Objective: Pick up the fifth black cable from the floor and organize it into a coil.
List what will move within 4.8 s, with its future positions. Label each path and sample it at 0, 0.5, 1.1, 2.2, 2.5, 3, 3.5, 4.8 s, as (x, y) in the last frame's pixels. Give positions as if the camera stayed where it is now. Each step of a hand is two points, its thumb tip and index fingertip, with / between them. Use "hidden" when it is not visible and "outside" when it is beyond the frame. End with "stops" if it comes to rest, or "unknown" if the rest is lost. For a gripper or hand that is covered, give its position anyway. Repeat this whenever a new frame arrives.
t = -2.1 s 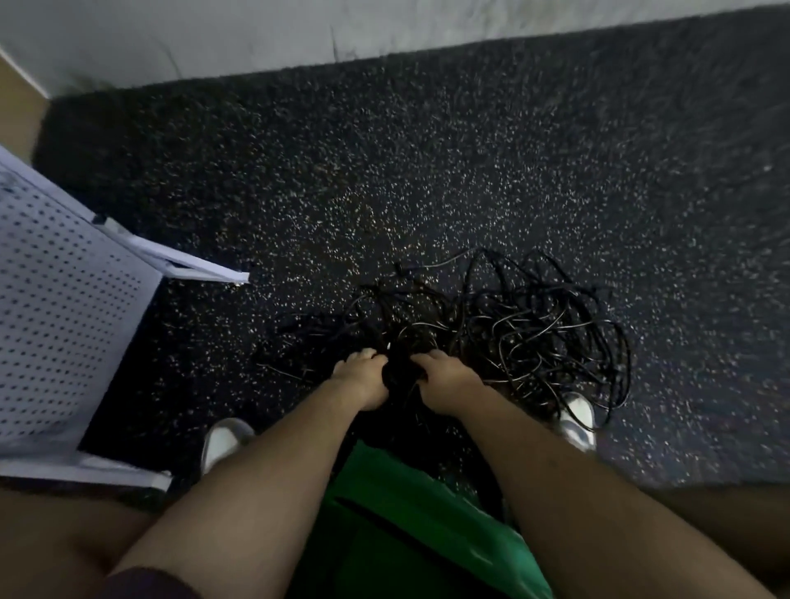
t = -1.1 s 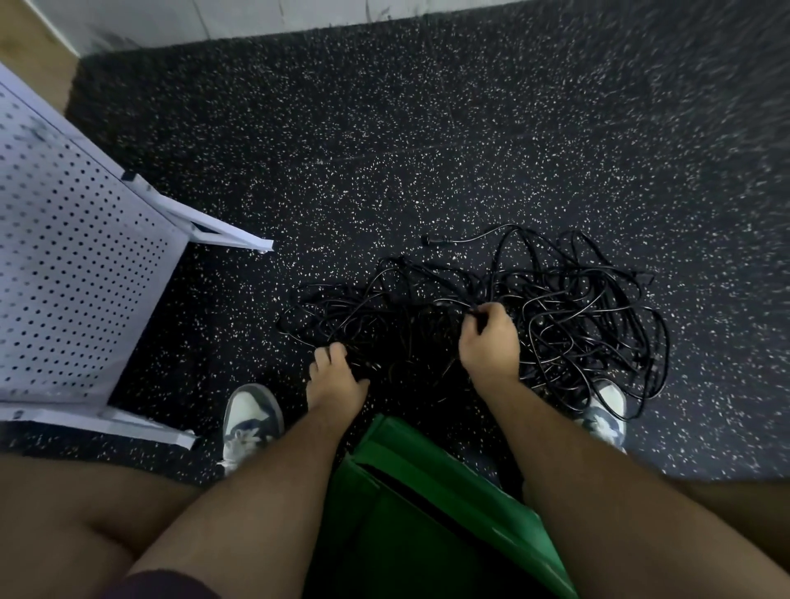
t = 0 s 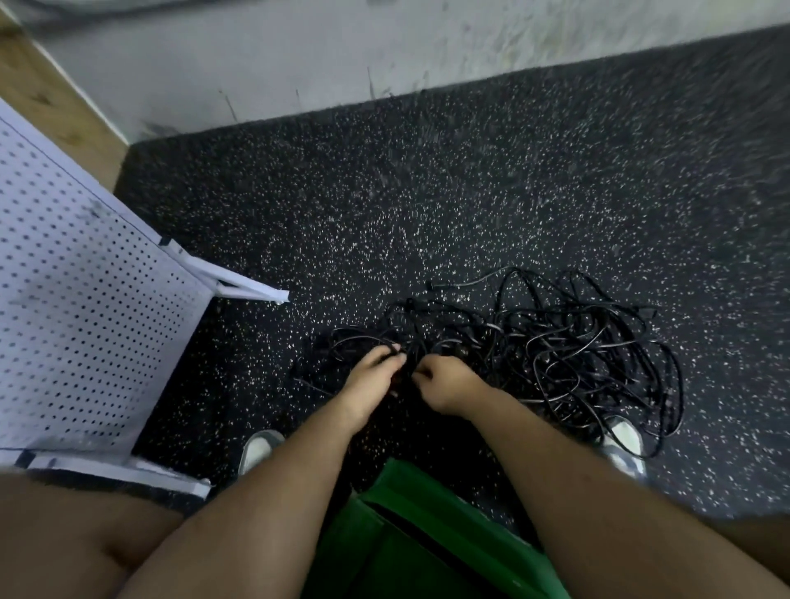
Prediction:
black power cable: (405, 361) (473, 163) (428, 53) outside (436, 25) outside (473, 22) (437, 32)
left hand: (403, 356)/(403, 347) (465, 66)/(470, 97) outside outside/(475, 15) outside outside (494, 156)/(484, 173) outside
right hand: (413, 377)/(416, 382) (472, 135)/(516, 101) (428, 161)/(422, 71) (440, 128)/(443, 119) (407, 137)/(420, 163) outside outside (424, 192)/(399, 158)

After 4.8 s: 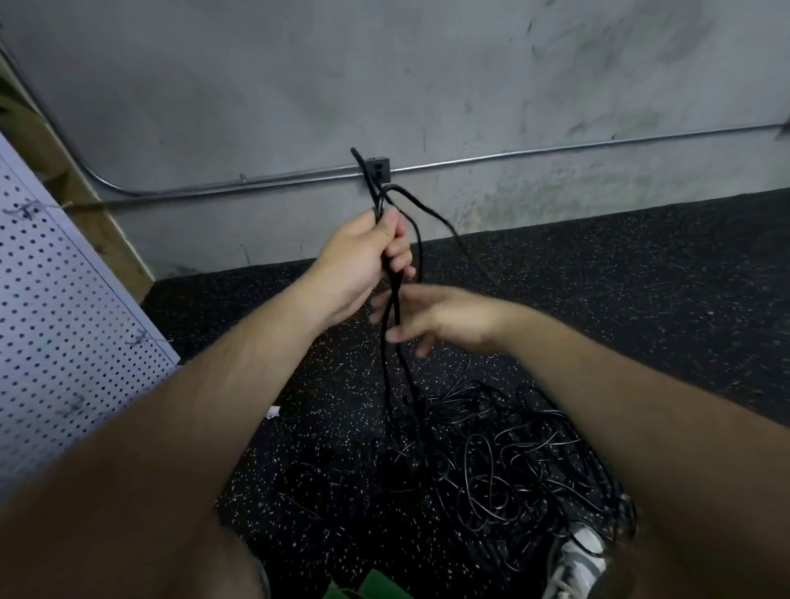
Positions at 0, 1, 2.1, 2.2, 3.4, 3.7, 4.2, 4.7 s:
black power cable: (391, 259) (381, 258) (338, 240) (350, 246) (388, 255) (398, 247) (368, 283) (372, 284)
left hand: (393, 214)/(403, 235) (362, 201)/(385, 230) (298, 186)/(308, 197) (310, 210)/(316, 221) (397, 264)/(401, 271) (389, 246)/(400, 256) (388, 219)/(411, 242) (388, 259)/(415, 258)
right hand: (388, 332)/(374, 311) (385, 294)/(387, 318) (413, 257)/(406, 270) (434, 211)/(418, 226) (449, 190)/(434, 191) (484, 145)/(462, 135) (403, 314)/(394, 269) (421, 252)/(399, 185)

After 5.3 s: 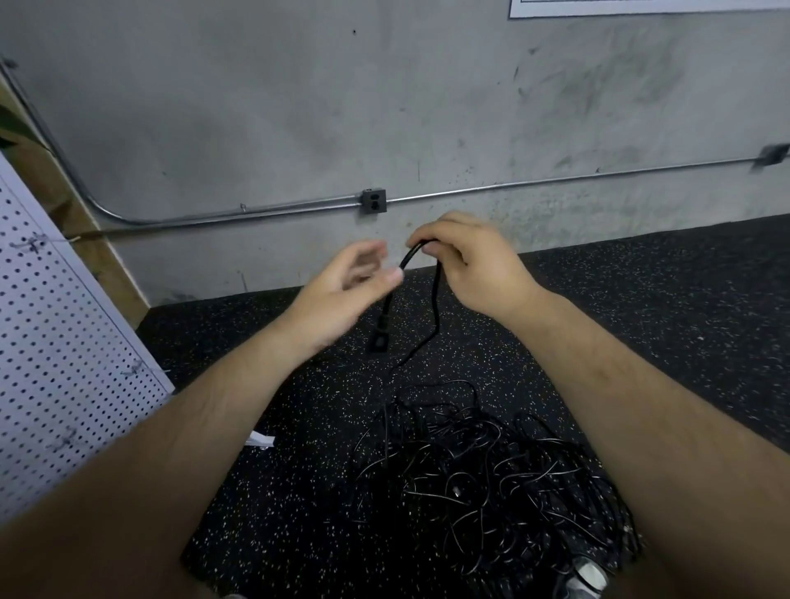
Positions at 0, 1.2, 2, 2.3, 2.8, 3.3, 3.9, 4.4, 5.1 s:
black power cable: (413, 284) (320, 301) (344, 285) (377, 267) (292, 216) (359, 214) (365, 261) (349, 280) (338, 288)
left hand: (403, 266)/(390, 247) (326, 249)/(296, 263) (330, 252)/(336, 255) (378, 274)/(391, 294) (237, 177)/(257, 191) (331, 262)/(353, 245) (330, 236)/(366, 262) (335, 221)/(338, 261) (314, 235)/(348, 259)
right hand: (433, 244)/(416, 238) (381, 338)/(381, 342) (397, 321)/(405, 314) (377, 305)/(380, 303) (398, 359)/(408, 383) (440, 199)/(412, 191) (462, 259)/(439, 246) (399, 302)/(375, 287) (368, 315)/(335, 285)

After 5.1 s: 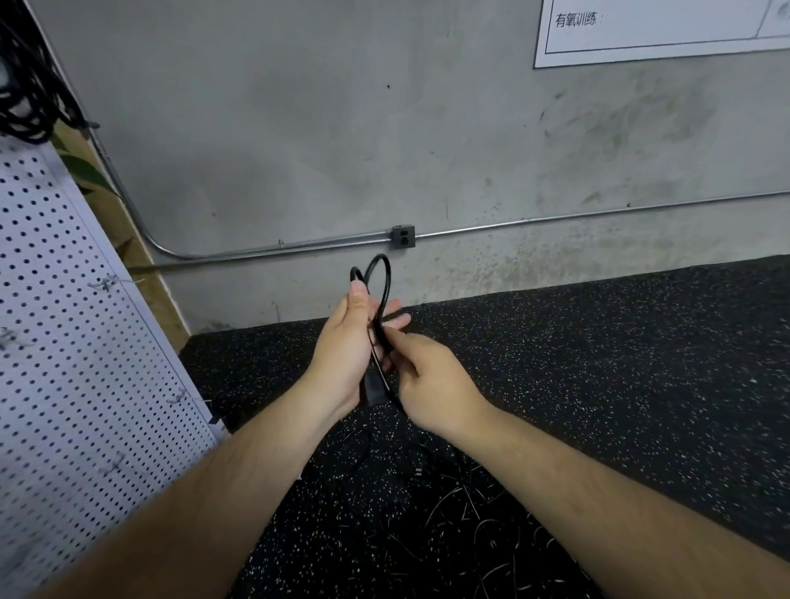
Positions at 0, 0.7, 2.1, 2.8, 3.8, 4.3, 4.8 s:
black power cable: (375, 331) (299, 296) (438, 344) (313, 276) (421, 344) (383, 310) (413, 337)
left hand: (354, 283)/(385, 303) (259, 246)/(293, 252) (423, 299)/(440, 311) (263, 229)/(277, 257) (439, 290)/(426, 332) (344, 234)/(369, 277) (399, 264)/(408, 308)
right hand: (403, 357)/(372, 327) (422, 414)/(431, 418) (446, 291)/(469, 309) (437, 424)/(437, 449) (427, 319)/(475, 302) (463, 324)/(447, 340) (465, 283)/(430, 300)

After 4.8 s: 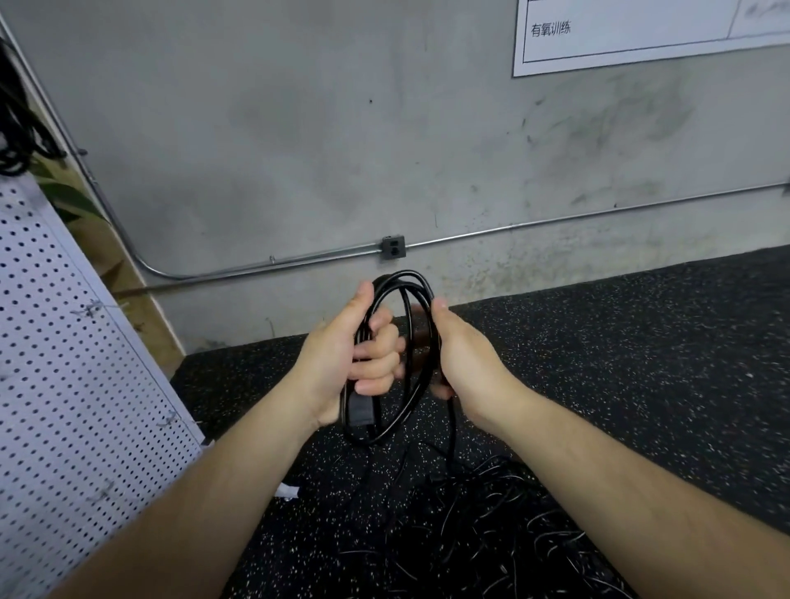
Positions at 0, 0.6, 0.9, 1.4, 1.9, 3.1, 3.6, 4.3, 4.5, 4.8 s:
black power cable: (389, 352) (391, 365) (393, 357) (370, 317) (337, 304) (349, 326) (396, 347) (355, 325) (375, 344) (405, 363)
left hand: (370, 280)/(379, 324) (396, 335)/(393, 322) (385, 325)/(404, 328) (352, 289)/(361, 313) (328, 283)/(335, 305) (346, 296)/(361, 314) (397, 333)/(396, 362) (345, 287)/(351, 315) (366, 321)/(377, 342) (399, 304)/(399, 351)
right hand: (439, 296)/(407, 313) (408, 322)/(383, 307) (416, 306)/(398, 311) (407, 335)/(398, 327) (391, 431)/(403, 435) (425, 407)/(426, 408) (387, 371)/(439, 337) (453, 333)/(434, 350) (454, 317)/(434, 326) (441, 301)/(435, 295)

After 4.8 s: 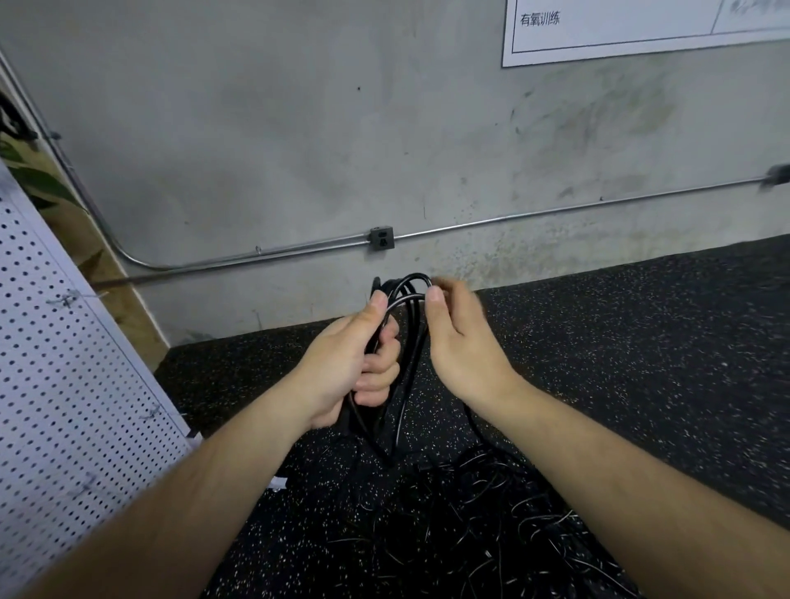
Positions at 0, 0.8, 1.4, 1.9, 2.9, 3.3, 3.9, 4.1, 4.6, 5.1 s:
black power cable: (393, 352) (407, 341) (416, 331) (417, 344) (415, 318) (405, 323) (332, 280) (316, 278) (356, 289) (395, 313)
left hand: (386, 292)/(386, 339) (420, 358)/(414, 322) (419, 355)/(425, 350) (436, 381)/(440, 360) (417, 338)/(415, 345) (399, 333)/(410, 337) (324, 283)/(326, 292) (311, 278)/(316, 283) (351, 293)/(364, 296) (390, 321)/(400, 324)
right hand: (428, 289)/(423, 285) (436, 260)/(415, 288) (386, 298)/(424, 288) (397, 301)/(415, 298) (396, 270)/(430, 268) (424, 264)/(417, 271) (410, 407)/(412, 409) (425, 372)/(434, 375) (385, 386)/(395, 391) (393, 335)/(424, 313)

